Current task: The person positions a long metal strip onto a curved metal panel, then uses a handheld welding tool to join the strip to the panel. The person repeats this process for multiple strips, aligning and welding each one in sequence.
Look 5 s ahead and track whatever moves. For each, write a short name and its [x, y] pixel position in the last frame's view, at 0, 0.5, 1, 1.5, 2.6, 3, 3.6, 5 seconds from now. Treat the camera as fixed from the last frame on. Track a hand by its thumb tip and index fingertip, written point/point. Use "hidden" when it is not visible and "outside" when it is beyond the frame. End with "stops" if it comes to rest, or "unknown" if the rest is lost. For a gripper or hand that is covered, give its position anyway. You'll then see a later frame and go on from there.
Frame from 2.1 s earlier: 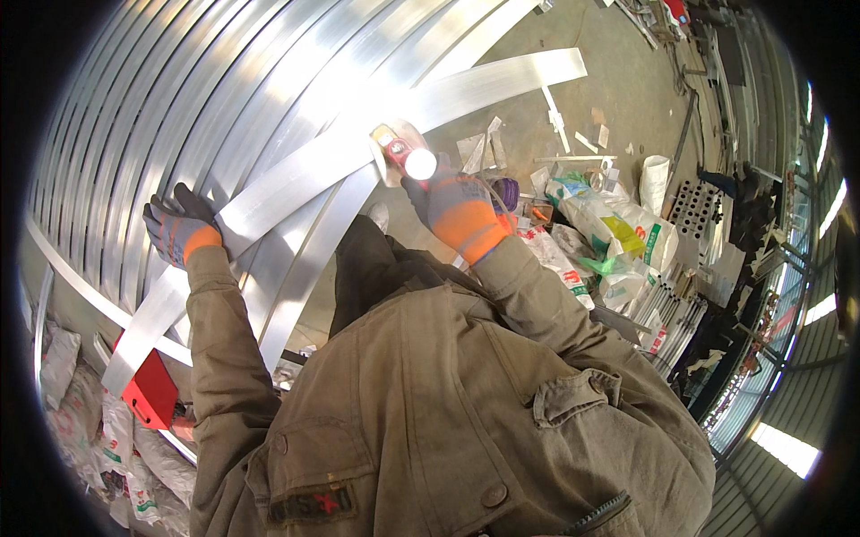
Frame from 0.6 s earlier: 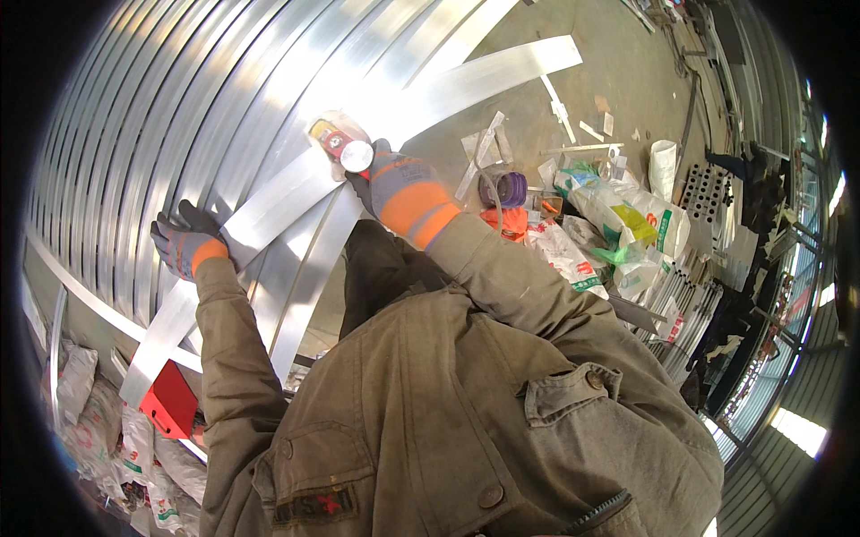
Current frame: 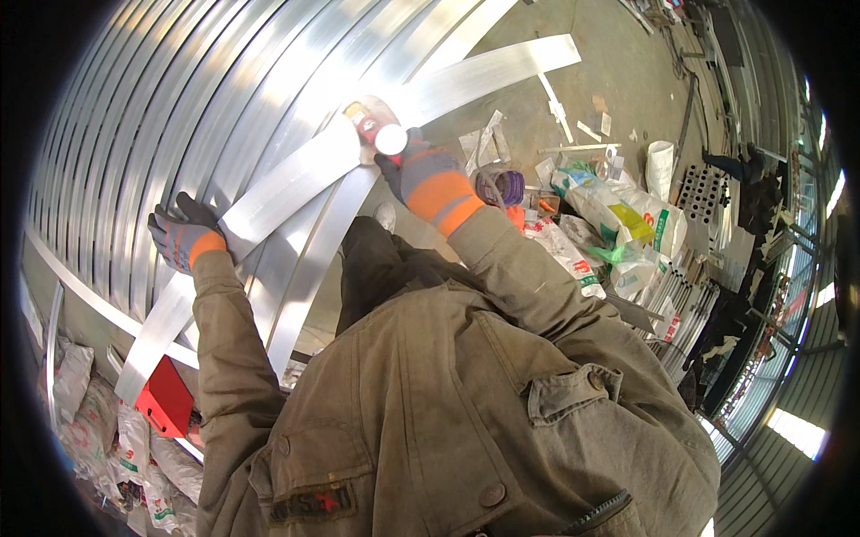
red angle grinder: [379, 133] [403, 154] [401, 147] [407, 112] [404, 94] [384, 116] [405, 161] [422, 102]
right hand: [389, 160]/[415, 146] [399, 178]/[427, 163] [405, 179]/[432, 164] [404, 138]/[437, 128] [391, 111]/[429, 111] [386, 148]/[415, 134] [408, 187]/[431, 172] [416, 135]/[443, 123]

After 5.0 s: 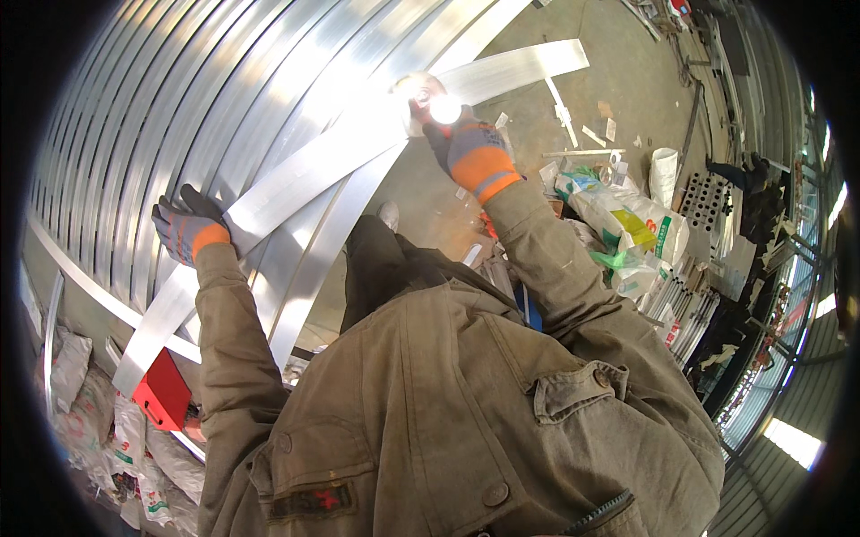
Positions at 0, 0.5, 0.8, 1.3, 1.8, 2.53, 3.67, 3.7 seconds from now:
red angle grinder: [431, 102] [419, 153] [409, 162] [394, 150] [435, 103] [434, 98] [355, 145] [359, 142]
right hand: [424, 134]/[451, 124] [419, 175]/[445, 168] [418, 186]/[438, 177] [407, 186]/[425, 173] [429, 126]/[454, 129] [438, 130]/[449, 126] [374, 184]/[379, 178] [380, 179]/[385, 173]

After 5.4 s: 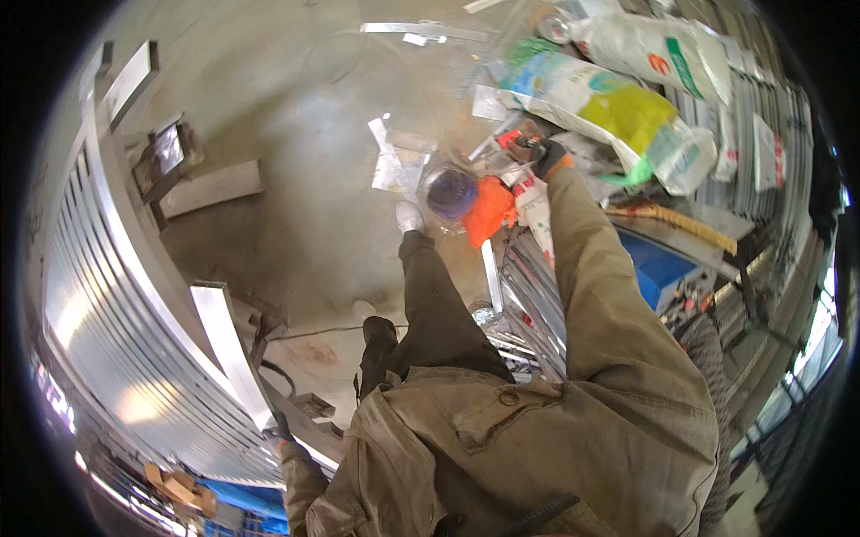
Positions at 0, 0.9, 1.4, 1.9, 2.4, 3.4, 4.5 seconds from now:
long aluminium strip: [242, 376] [290, 429] [291, 416] [316, 468] [373, 485] [367, 519] [289, 525]
left hand: [273, 410]/[266, 412] [345, 458]/[328, 475] [318, 460]/[291, 462] [331, 486]/[326, 488] [398, 489]/[378, 498] [405, 511]/[398, 515] [336, 517]/[334, 518]
right hand: [529, 153]/[529, 151] [521, 93]/[516, 88] [460, 290]/[458, 283] [391, 373]/[387, 353] [358, 480]/[351, 470] [343, 524]/[335, 516] [288, 527]/[289, 523]

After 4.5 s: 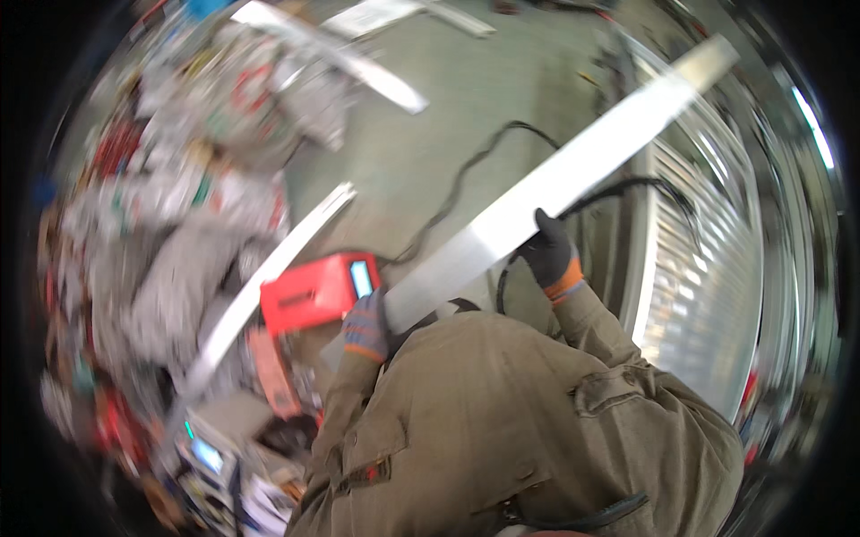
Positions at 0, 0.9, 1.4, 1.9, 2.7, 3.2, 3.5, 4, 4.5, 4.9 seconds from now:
long aluminium strip: [524, 208] [666, 109] [700, 145] [700, 162] [701, 168] [681, 168] [669, 159] [669, 158] [665, 159] [680, 167]
left hand: [402, 321]/[384, 289] [602, 109]/[590, 100] [663, 134]/[654, 130] [662, 145]/[656, 137] [667, 155]/[659, 142] [658, 161]/[660, 149] stops
right hand: [539, 216]/[524, 215] [633, 158]/[629, 162] [664, 169]/[661, 173] [671, 158]/[669, 165] [674, 165]/[672, 172] [686, 198]/[684, 210] [679, 212]/[681, 227] [674, 214]/[681, 238] [673, 216]/[683, 243] [670, 218]/[673, 235]

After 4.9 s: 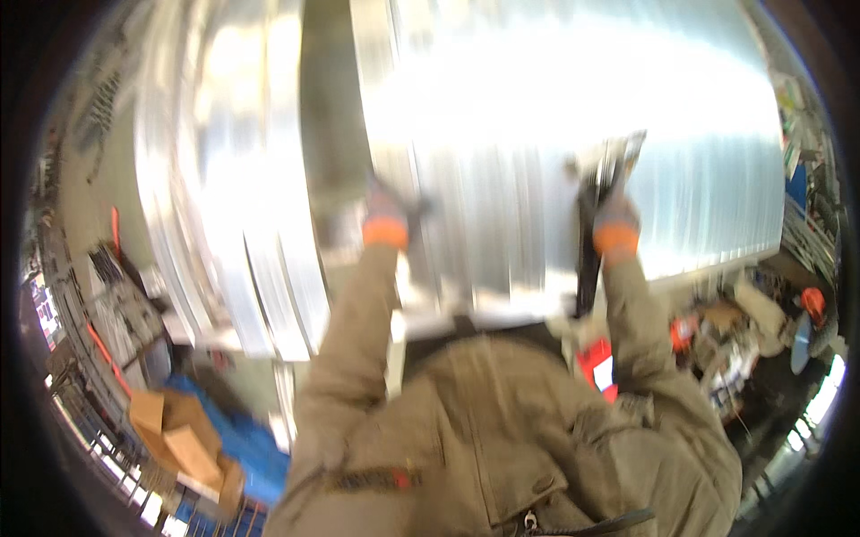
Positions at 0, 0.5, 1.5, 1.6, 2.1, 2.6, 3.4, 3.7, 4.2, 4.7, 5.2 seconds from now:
long aluminium strip: [384, 114] [383, 96] [404, 168] [403, 170] [411, 170] [412, 173] [413, 178] stops
handheld welding gun: [605, 161] [622, 174] [499, 268] [477, 287] [434, 273] [432, 264] [426, 267] [427, 269] [432, 269] [425, 276] [435, 271]
left hand: [427, 201]/[361, 171] [425, 194]/[365, 164] [423, 185]/[366, 160] stops
right hand: [587, 195]/[611, 185] [600, 203]/[628, 177] [519, 292]/[509, 266] [498, 307]/[482, 282] [454, 295]/[441, 277] [453, 286]/[448, 273] [444, 289]/[437, 274] [443, 290]/[440, 274] [460, 282]/[461, 267] [470, 289]/[468, 272] [461, 288]/[467, 269]

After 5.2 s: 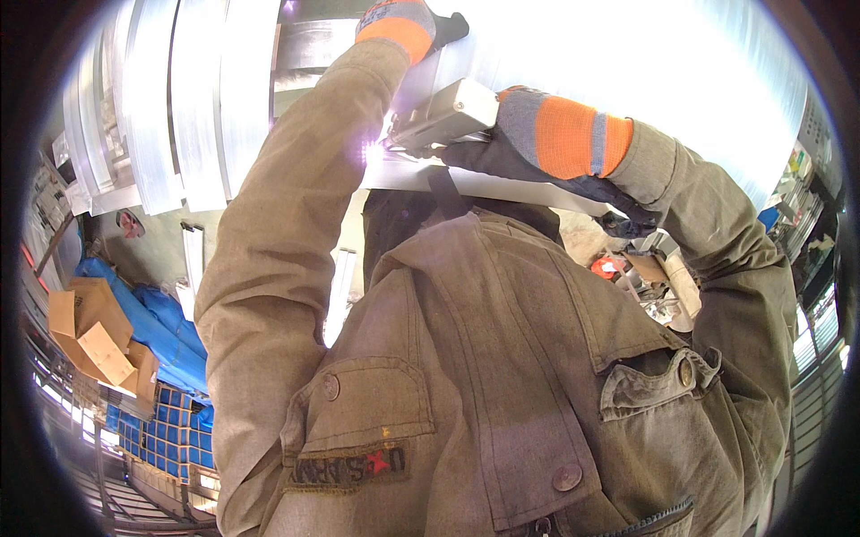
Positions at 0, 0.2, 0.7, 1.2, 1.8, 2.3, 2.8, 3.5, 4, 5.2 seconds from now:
handheld welding gun: [446, 115] [450, 115] [457, 115] [466, 115] [479, 118] [495, 121] [542, 117] [527, 113] [522, 104] [523, 95]
long aluminium strip: [249, 38] [249, 38] [249, 38] [249, 38] [249, 38] [249, 38] outside hidden hidden hidden
right hand: [465, 148]/[471, 128] [461, 150]/[469, 132] [463, 146]/[465, 127] [462, 142]/[459, 121] [478, 141]/[467, 118] [510, 149]/[494, 122] [544, 157]/[525, 121] [511, 154]/[517, 133] [510, 151]/[501, 132] [512, 144]/[517, 125]

